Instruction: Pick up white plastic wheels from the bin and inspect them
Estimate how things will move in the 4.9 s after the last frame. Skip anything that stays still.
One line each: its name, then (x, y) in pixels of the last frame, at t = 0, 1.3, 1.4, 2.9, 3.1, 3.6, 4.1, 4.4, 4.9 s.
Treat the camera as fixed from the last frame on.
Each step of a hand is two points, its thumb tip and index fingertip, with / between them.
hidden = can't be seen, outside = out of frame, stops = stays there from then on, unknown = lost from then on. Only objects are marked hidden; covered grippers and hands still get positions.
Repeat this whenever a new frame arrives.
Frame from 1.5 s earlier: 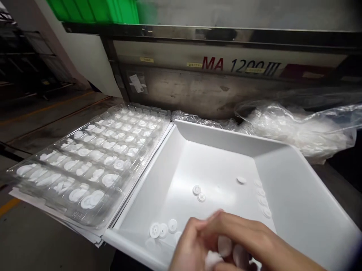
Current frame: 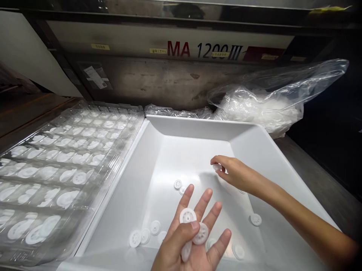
white plastic spoked wheel: (217, 167) (190, 199) (189, 198) (184, 196) (181, 195) (177, 194) (178, 193) (182, 194) (186, 196)
white plastic spoked wheel: (188, 218) (185, 218) (184, 219) (181, 215) (178, 215) (177, 214) (178, 214) (181, 216) (183, 218)
white plastic spoked wheel: (200, 233) (199, 234) (198, 233) (199, 198) (197, 197) (193, 201) (194, 202) (197, 202) (201, 205)
white plastic spoked wheel: (186, 251) (182, 246) (181, 245) (192, 232) (194, 219) (196, 221) (200, 226) (203, 230) (204, 236)
left hand: (197, 216)/(192, 187) (188, 217)/(190, 191) (187, 216)/(189, 192) (182, 208)/(183, 185) (176, 207)/(178, 189) (169, 207)/(177, 184) (166, 205)/(178, 182) (167, 206)/(184, 187) (174, 209)/(187, 188)
right hand: (214, 170)/(212, 169) (200, 231)/(200, 228) (199, 231)/(199, 231) (214, 237)/(200, 248) (215, 222)/(209, 242) (212, 226)/(210, 240) unknown

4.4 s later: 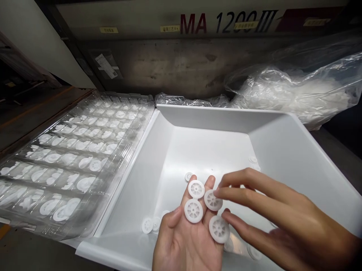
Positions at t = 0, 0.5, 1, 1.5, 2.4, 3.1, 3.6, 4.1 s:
white plastic spoked wheel: (196, 189) (200, 192) (201, 195) (201, 195) (201, 196) (201, 197) (199, 198) (199, 195)
white plastic spoked wheel: (193, 211) (196, 214) (196, 213) (197, 214) (197, 215) (197, 216) (195, 218) (196, 215)
white plastic spoked wheel: (213, 199) (218, 202) (217, 217) (214, 221) (218, 205) (215, 214) (213, 224) (217, 205)
white plastic spoked wheel: (219, 229) (220, 236) (218, 238) (219, 238) (220, 238) (221, 241) (219, 243) (222, 240)
left hand: (179, 200)/(196, 181) (187, 204)/(200, 182) (202, 219)/(203, 181) unknown
right hand: (234, 217)/(216, 200) (227, 220)/(210, 195) (224, 233)/(214, 212) (223, 228)/(211, 213) (222, 218)/(213, 203) (221, 228)/(212, 212) (223, 236)/(206, 221) (226, 214)/(212, 200)

